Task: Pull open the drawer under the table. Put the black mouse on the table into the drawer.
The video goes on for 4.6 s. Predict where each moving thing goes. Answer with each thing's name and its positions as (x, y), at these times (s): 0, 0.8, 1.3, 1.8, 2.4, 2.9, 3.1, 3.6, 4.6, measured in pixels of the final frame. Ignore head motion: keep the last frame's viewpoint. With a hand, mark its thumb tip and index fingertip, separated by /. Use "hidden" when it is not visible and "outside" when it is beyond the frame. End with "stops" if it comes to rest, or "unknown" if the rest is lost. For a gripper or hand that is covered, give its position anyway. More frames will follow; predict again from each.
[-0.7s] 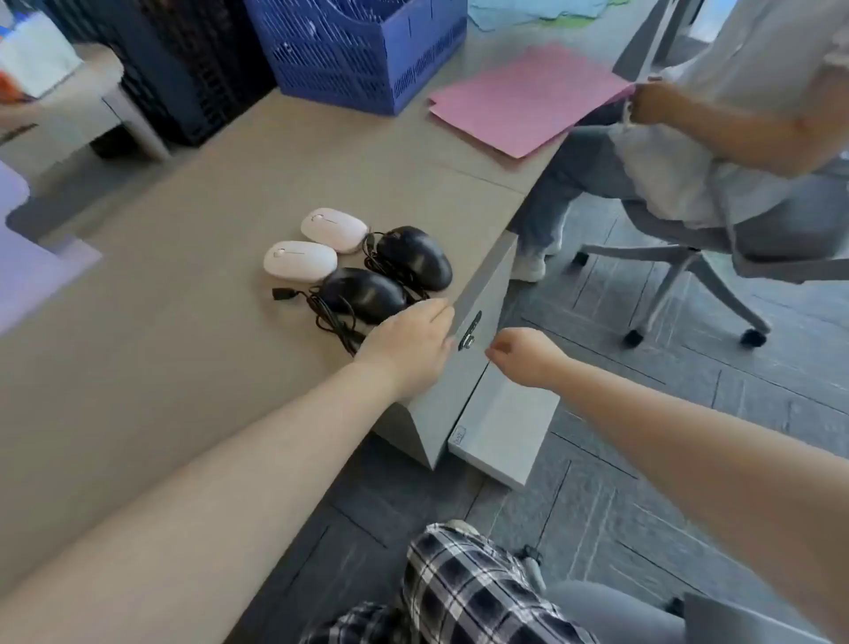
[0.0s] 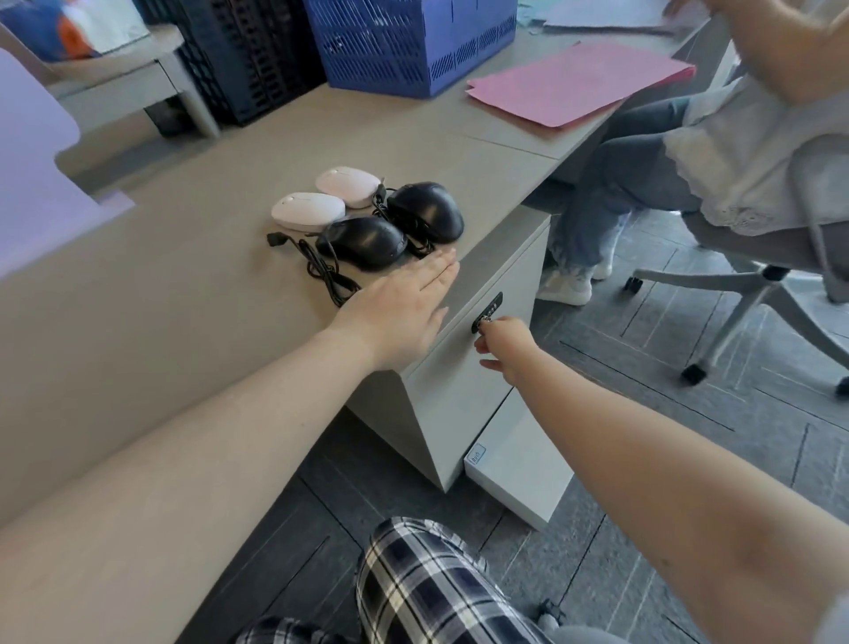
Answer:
beige cabinet drawer: (478, 335) (503, 367) (561, 394) (575, 411) stops
black wired mouse: (362, 242) (362, 242) (362, 242) (362, 242) (386, 234) (515, 285) (560, 330) (509, 365) (519, 371)
black wired mouse: (424, 211) (424, 211) (424, 211) (424, 211) (415, 207) (536, 243) (574, 296) (559, 343) (535, 340)
left hand: (445, 304)/(454, 253) (443, 312)/(444, 257) (445, 327)/(437, 269) (403, 274)/(375, 239) (425, 250)/(391, 225) (551, 314)/(517, 269) (582, 354)/(559, 324) (532, 367)/(535, 346) (528, 386)/(506, 360)
right hand: (483, 331)/(479, 327) (524, 359)/(529, 375) (639, 419)/(650, 439) (508, 283)/(516, 292) (418, 229)/(415, 182) (540, 271)/(540, 219) (578, 321)/(581, 274) (564, 357)/(558, 323) (545, 361)/(535, 322)

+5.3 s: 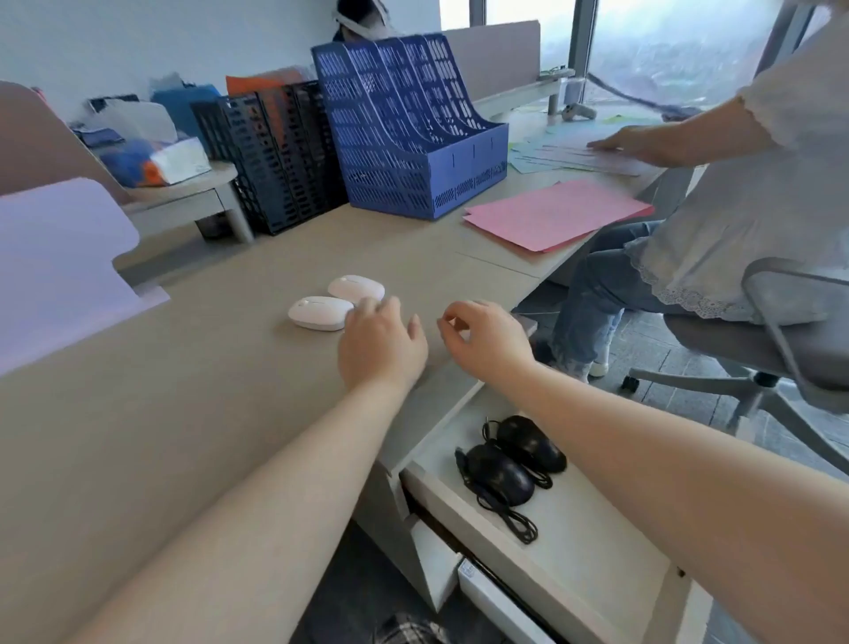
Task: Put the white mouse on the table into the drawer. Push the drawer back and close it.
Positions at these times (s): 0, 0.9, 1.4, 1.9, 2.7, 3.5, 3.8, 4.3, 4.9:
beige cabinet drawer: (564, 511) (564, 511) (564, 511) (564, 511) (564, 511) (564, 511) (560, 495) (515, 469) (475, 440)
white wireless mouse: (321, 312) (345, 322) (513, 396) (594, 538) (587, 527) (568, 526) (568, 526) (568, 526) hidden
pinkish-white wireless mouse: (357, 288) (373, 299) (521, 349) (583, 486) (581, 484) (591, 492) (591, 492) (591, 492) hidden
left hand: (413, 312)/(394, 311) (375, 328)/(323, 312) (549, 413)/(473, 349) (625, 563)/(561, 499) (619, 563)/(548, 489) (551, 425)/(527, 397) (474, 361)/(438, 321) (448, 338)/(427, 316) (443, 336)/(433, 311)
right hand: (442, 316)/(443, 318) (366, 309)/(392, 295) (509, 373)/(531, 356) (589, 518)/(602, 489) (572, 497)/(588, 467) (658, 453)/(671, 411) (684, 471)/(745, 473) (600, 422)/(577, 434) (503, 429)/(498, 399)

